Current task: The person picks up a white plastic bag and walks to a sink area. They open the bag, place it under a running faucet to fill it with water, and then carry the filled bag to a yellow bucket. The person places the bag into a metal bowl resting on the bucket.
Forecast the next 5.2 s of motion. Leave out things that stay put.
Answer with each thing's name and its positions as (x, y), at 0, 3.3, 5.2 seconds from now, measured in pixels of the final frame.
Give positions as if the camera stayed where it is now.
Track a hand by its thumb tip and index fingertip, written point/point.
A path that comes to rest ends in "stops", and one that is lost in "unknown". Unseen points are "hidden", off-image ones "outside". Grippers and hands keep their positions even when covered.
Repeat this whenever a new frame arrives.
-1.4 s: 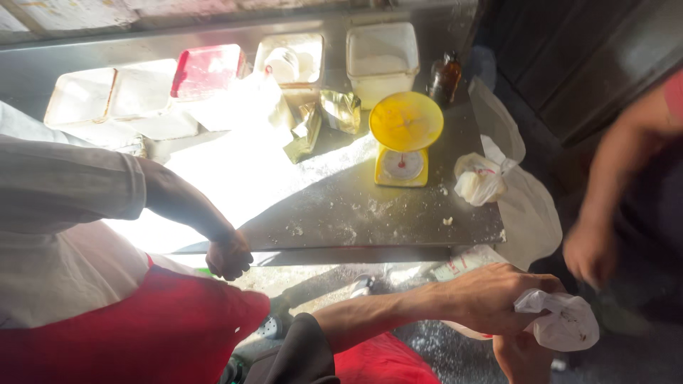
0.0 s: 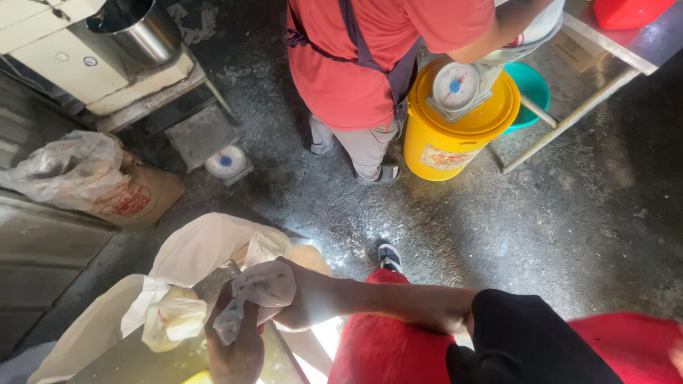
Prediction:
right hand: (257, 324)/(238, 305) (429, 154)/(431, 158) (491, 86)/(473, 98)

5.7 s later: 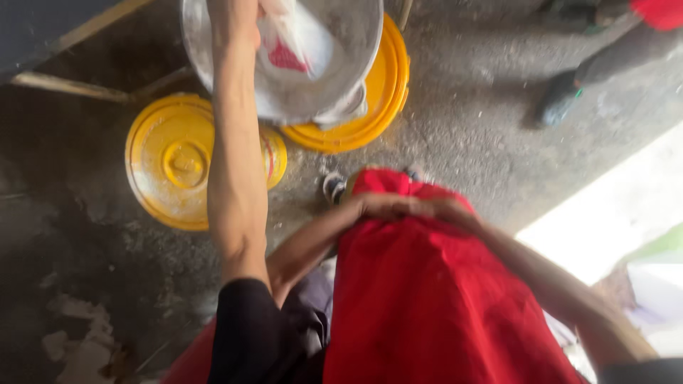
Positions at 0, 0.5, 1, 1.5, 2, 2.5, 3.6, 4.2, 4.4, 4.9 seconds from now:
white plastic bag with red logo: hidden (298, 31) (324, 64) (334, 77) (337, 79) (339, 82) (289, 28) (366, 145) (480, 256) (437, 248)
right hand: (408, 181)/(394, 194) (415, 204)/(403, 210) (376, 208)/(378, 210) (361, 206)/(361, 207) (355, 203)/(359, 204) (352, 202)/(357, 203) (337, 206)/(342, 207) (352, 222)/(355, 220) (344, 221)/(347, 219) (315, 178)/(320, 175)

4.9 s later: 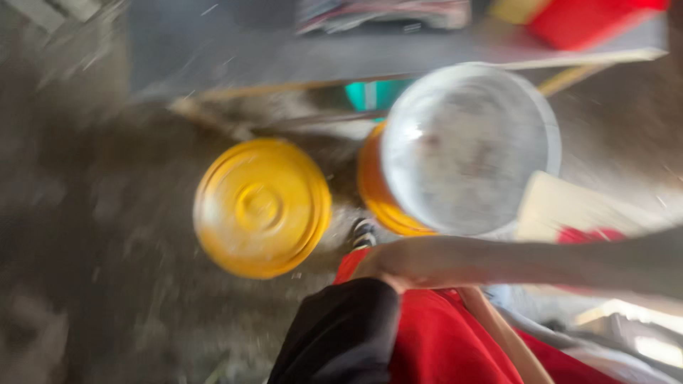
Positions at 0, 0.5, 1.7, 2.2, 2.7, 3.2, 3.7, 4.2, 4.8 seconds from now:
white plastic bag with red logo: (582, 221) (497, 72) outside outside outside outside outside outside outside
left hand: (577, 152)/(566, 179) outside outside outside outside outside outside outside outside
right hand: (365, 274)/(363, 272) (375, 219)/(370, 217) outside outside outside outside outside outside outside

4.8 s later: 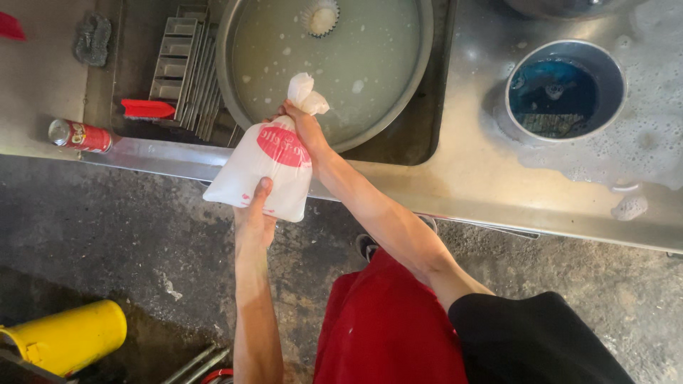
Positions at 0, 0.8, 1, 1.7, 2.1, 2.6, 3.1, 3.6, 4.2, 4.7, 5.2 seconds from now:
white plastic bag with red logo: (269, 164) (280, 166) (281, 167) (265, 168) (263, 176) (335, 243) outside outside outside outside hidden
left hand: (268, 183)/(250, 162) (279, 183)/(262, 163) (277, 186)/(263, 166) (251, 193)/(247, 168) (253, 206)/(280, 175) (292, 271)/(310, 238) outside outside outside unknown
right hand: (286, 101)/(279, 111) (297, 100)/(290, 111) (296, 101)/(291, 112) (284, 106)/(273, 114) (250, 111)/(250, 127) (332, 215)/(331, 205) outside outside outside outside unknown

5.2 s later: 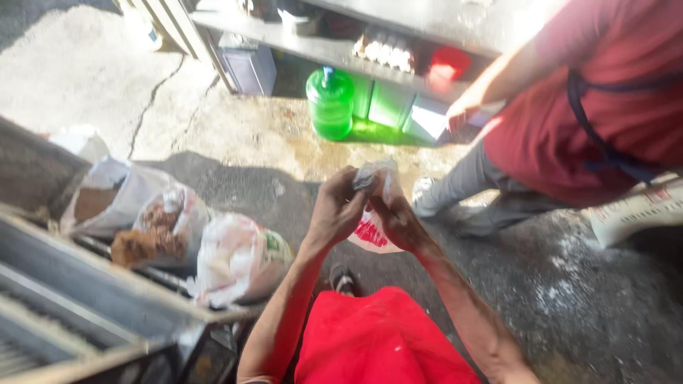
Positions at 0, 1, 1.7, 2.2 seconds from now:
white plastic bag with red logo: (374, 222) outside outside outside
left hand: (372, 182)/(377, 179) outside outside outside
right hand: (372, 192)/(368, 183) outside outside outside

